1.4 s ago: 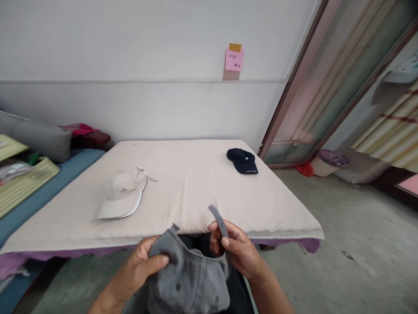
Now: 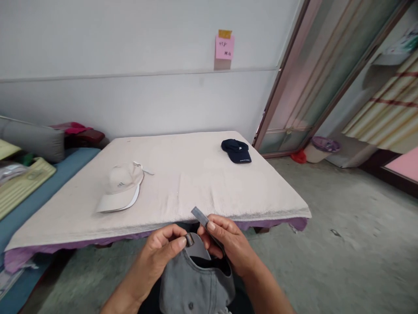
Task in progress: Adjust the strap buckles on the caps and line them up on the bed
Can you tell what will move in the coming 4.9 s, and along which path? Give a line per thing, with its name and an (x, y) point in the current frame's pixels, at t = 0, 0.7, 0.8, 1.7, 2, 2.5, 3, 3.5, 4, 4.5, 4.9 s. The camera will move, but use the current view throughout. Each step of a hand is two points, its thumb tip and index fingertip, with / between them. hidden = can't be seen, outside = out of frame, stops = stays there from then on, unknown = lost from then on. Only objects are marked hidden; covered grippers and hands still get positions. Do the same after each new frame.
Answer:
gray cap with "Always" lettering: (195, 282) (188, 280) (187, 281) (183, 281) (183, 282) (184, 286) (187, 288) (188, 288) (189, 286) (190, 287) (190, 276)
left hand: (187, 237)/(190, 240) (182, 240)/(184, 238) (181, 240)/(184, 237) (179, 241)/(181, 239) (179, 242)/(182, 239) (179, 244)/(181, 245) (181, 249)/(183, 251) (183, 249)/(183, 252) (181, 251)/(187, 252) (185, 253)/(186, 252) (186, 248)/(184, 251)
right hand: (207, 221)/(200, 234) (200, 227)/(198, 237) (199, 229)/(197, 241) (191, 237)/(194, 248) (190, 239)/(194, 248) (191, 245)/(194, 252) (192, 253)/(192, 257) (190, 248)/(189, 243) (191, 250)/(187, 245) (188, 262)/(186, 260) (202, 234)/(202, 233)

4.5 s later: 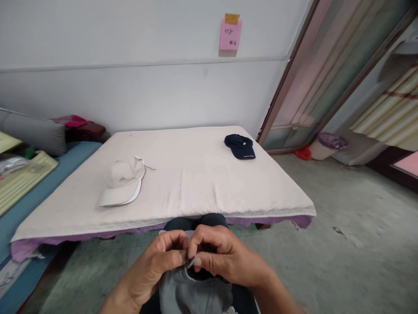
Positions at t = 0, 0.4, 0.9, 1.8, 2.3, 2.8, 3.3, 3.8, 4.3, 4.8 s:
gray cap with "Always" lettering: (195, 290) (195, 279) (200, 284) (200, 290) (199, 287) (198, 286) (198, 281) stops
left hand: (189, 254)/(189, 252) (190, 248)/(188, 250) (194, 253)/(188, 256) (200, 264)/(194, 257) (197, 257)/(191, 253) (197, 254)/(191, 253) (196, 247)/(191, 244) (197, 249)/(190, 247) (194, 250)/(187, 252) (194, 245)/(189, 246)
right hand: (192, 263)/(190, 262) (208, 235)/(208, 233) (200, 250)/(202, 248) (202, 261)/(197, 253) (201, 255)/(202, 243) (199, 250)/(205, 250) (198, 242)/(202, 243) (198, 242)/(202, 245) (197, 244)/(199, 246) (201, 257)/(197, 246)

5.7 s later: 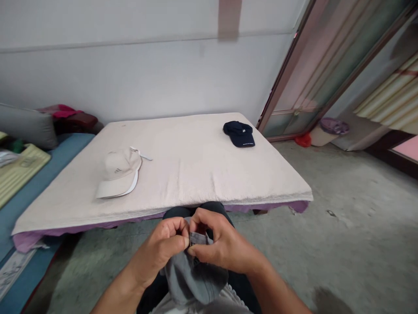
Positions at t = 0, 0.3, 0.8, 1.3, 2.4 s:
left hand: (189, 240)/(184, 240) (187, 237)/(181, 239) (182, 239)/(177, 244) (179, 227)/(183, 234) (175, 256)/(179, 251)
right hand: (196, 250)/(195, 237) (194, 249)/(196, 236) (191, 249)/(197, 236) (192, 246)/(202, 232) (203, 240)/(206, 232)

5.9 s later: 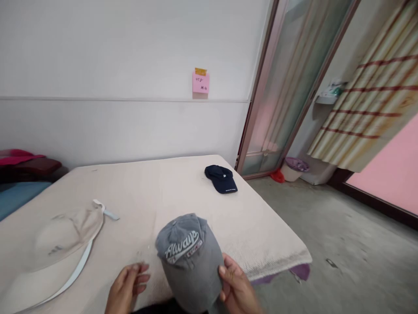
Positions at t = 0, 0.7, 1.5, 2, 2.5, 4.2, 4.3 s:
gray cap with "Always" lettering: (189, 259) (200, 184) stops
beige cap with metal buckle: (54, 253) (54, 253) (54, 253) (54, 253) (55, 253) outside outside
right hand: (220, 265)/(212, 258) (213, 188)/(211, 188) (209, 195)/(210, 195) (192, 229)/(192, 228) stops

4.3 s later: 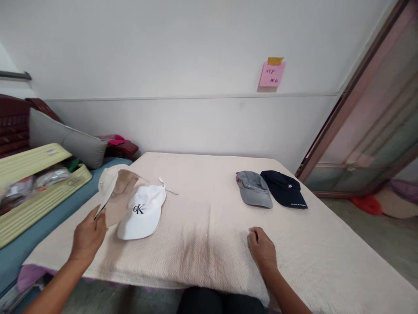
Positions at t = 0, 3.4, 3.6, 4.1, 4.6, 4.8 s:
beige cap with metal buckle: (116, 188) outside outside outside outside outside
left hand: (105, 213)/(106, 208) outside outside outside outside outside
right hand: (252, 233)/(250, 232) outside outside outside outside outside

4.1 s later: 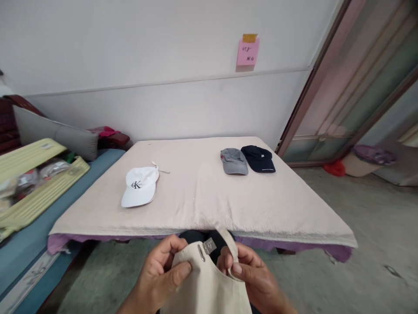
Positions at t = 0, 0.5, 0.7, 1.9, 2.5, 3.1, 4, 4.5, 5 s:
beige cap with metal buckle: (204, 283) (204, 278) (206, 276) (191, 262) (197, 269) (192, 284) stops
left hand: (189, 263)/(186, 262) (182, 241)/(184, 235) (181, 237)/(182, 230) (181, 214)/(182, 209) (190, 241)/(194, 238) (184, 248)/(186, 243) (184, 248)/(188, 243) (185, 250)/(189, 244) (189, 248)/(192, 253)
right hand: (234, 265)/(229, 266) (256, 239)/(254, 242) (260, 238)/(259, 240) (260, 216)/(247, 219) (235, 234)/(222, 236) (213, 248)/(212, 262) (214, 247)/(221, 264) (208, 252)/(217, 267) (210, 252)/(216, 266)

